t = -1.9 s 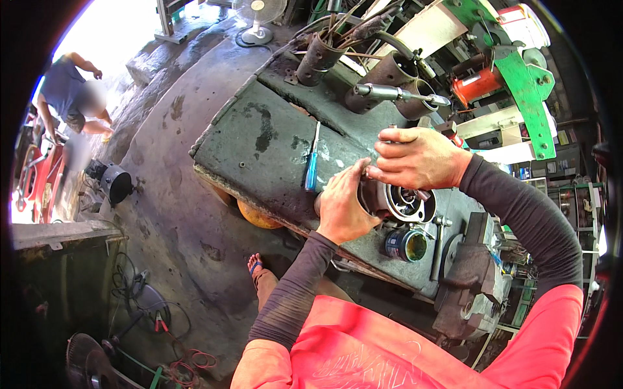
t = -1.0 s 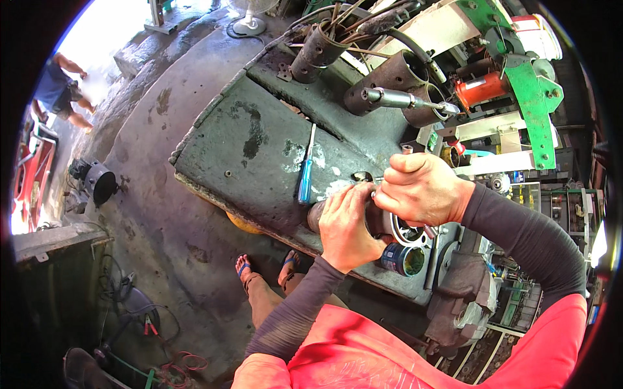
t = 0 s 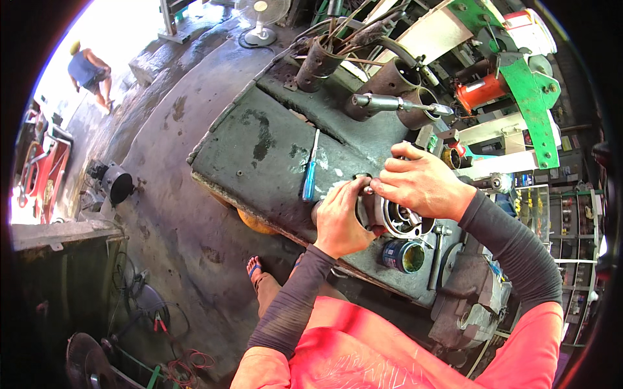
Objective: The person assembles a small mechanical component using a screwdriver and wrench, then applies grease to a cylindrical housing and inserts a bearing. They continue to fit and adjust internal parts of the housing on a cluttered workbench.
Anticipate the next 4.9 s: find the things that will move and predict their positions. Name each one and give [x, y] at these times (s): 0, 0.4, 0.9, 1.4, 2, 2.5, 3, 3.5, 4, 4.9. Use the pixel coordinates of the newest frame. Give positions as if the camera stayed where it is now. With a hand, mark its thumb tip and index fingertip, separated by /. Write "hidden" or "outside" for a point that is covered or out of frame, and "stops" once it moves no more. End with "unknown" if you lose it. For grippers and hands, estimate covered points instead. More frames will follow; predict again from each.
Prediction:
T-handle socket wrench: [407, 187] [400, 176] [408, 181] [403, 188] [410, 189] [410, 237] [403, 218] [406, 222] [410, 231] [422, 195]
left hand: [381, 227]/[366, 179] [380, 227]/[367, 180] [380, 227]/[368, 180] [377, 228]/[369, 184] [375, 231]/[367, 177] [372, 229]/[372, 183] [370, 228]/[392, 181] [377, 227]/[390, 181] [377, 230]/[388, 180] [375, 233]/[374, 171]
right hand: [393, 193]/[381, 183] [395, 188]/[374, 180] [394, 201]/[389, 190] [384, 202]/[383, 190] [400, 197]/[383, 183] [407, 236]/[388, 223] [411, 233]/[382, 225] [401, 235]/[395, 231] [402, 235]/[399, 235] [407, 204]/[402, 195]

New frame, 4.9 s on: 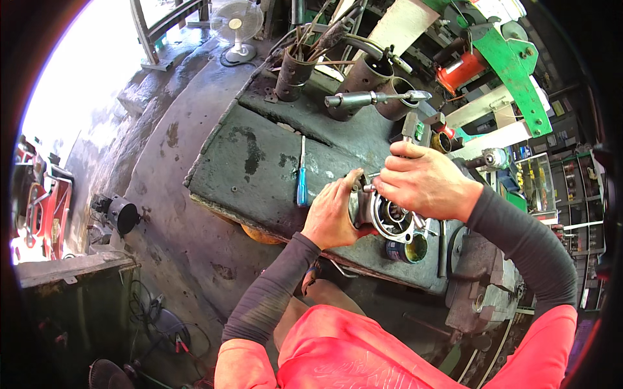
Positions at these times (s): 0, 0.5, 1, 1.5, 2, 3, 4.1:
T-handle socket wrench: [409, 183] [398, 173] [392, 166] [399, 175] [399, 174] [408, 210] [392, 199]
left hand: [372, 228]/[359, 168] [373, 229]/[358, 167] [369, 236]/[361, 171] [372, 233]/[364, 180] [369, 230]/[365, 182] [372, 222]/[363, 176] [366, 234]/[378, 187]
right hand: [395, 194]/[388, 186] [390, 179]/[367, 174] [386, 170]/[366, 173] [390, 178]/[384, 180] [384, 184]/[385, 180] [402, 221]/[375, 213] [395, 203]/[371, 210]

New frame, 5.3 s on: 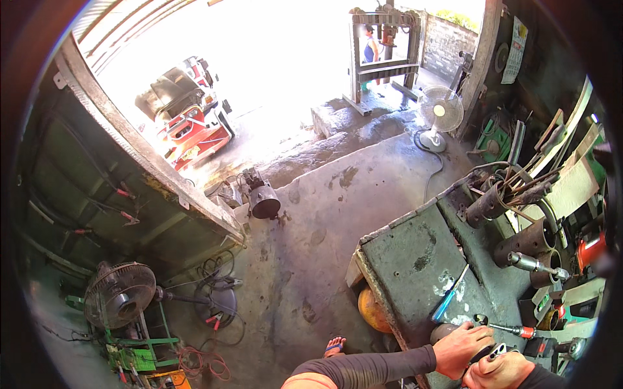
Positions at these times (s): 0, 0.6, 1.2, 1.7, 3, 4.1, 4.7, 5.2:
starter motor with silver housing: [472, 345] [467, 351] [469, 349] [475, 357] [451, 338] [448, 347] [442, 336] [447, 328]
T-handle socket wrench: [494, 365] [486, 366] [485, 351] [488, 350] outside stops
small metal socket: [405, 296] [405, 296] [405, 296] [405, 296] [405, 296] [405, 296] [398, 272] [456, 301]
left hand: [466, 369]/[490, 343] [462, 373]/[487, 347] [460, 364]/[488, 336] [458, 372]/[493, 333] [453, 350]/[476, 322] [455, 328]/[453, 333] [386, 274]/[392, 265] [426, 287]/[436, 286]
right hand: [479, 369]/[479, 364] [475, 378]/[474, 370] [477, 366]/[476, 357] [477, 362]/[480, 357] outside outside/[451, 375] [402, 381]/[439, 368] [421, 376]/[455, 362]

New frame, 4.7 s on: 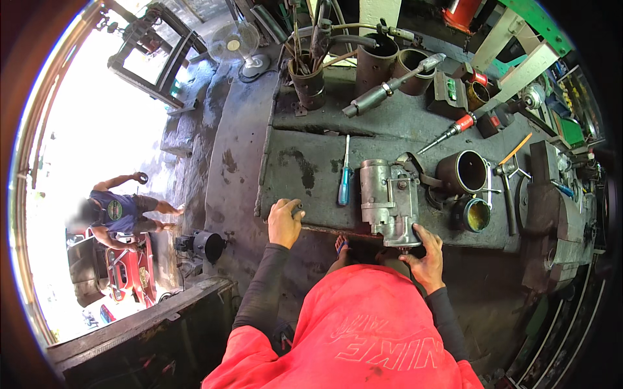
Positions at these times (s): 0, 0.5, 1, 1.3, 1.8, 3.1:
starter motor with silver housing: [389, 201] [387, 191] [385, 186] stops
small metal socket: [297, 208] [324, 206] [407, 231] [436, 238] [487, 228] [385, 208]
left hand: [300, 210]/[297, 200] [312, 208]/[321, 196] [382, 229]/[395, 225] [415, 229]/[420, 234] [470, 216]/[471, 229] [377, 202]/[383, 212]
right hand: [400, 260]/[414, 226] [411, 242]/[422, 209] [410, 247]/[412, 221] [424, 243]/[430, 227] [469, 239]/[480, 222] [384, 215]/[383, 199]

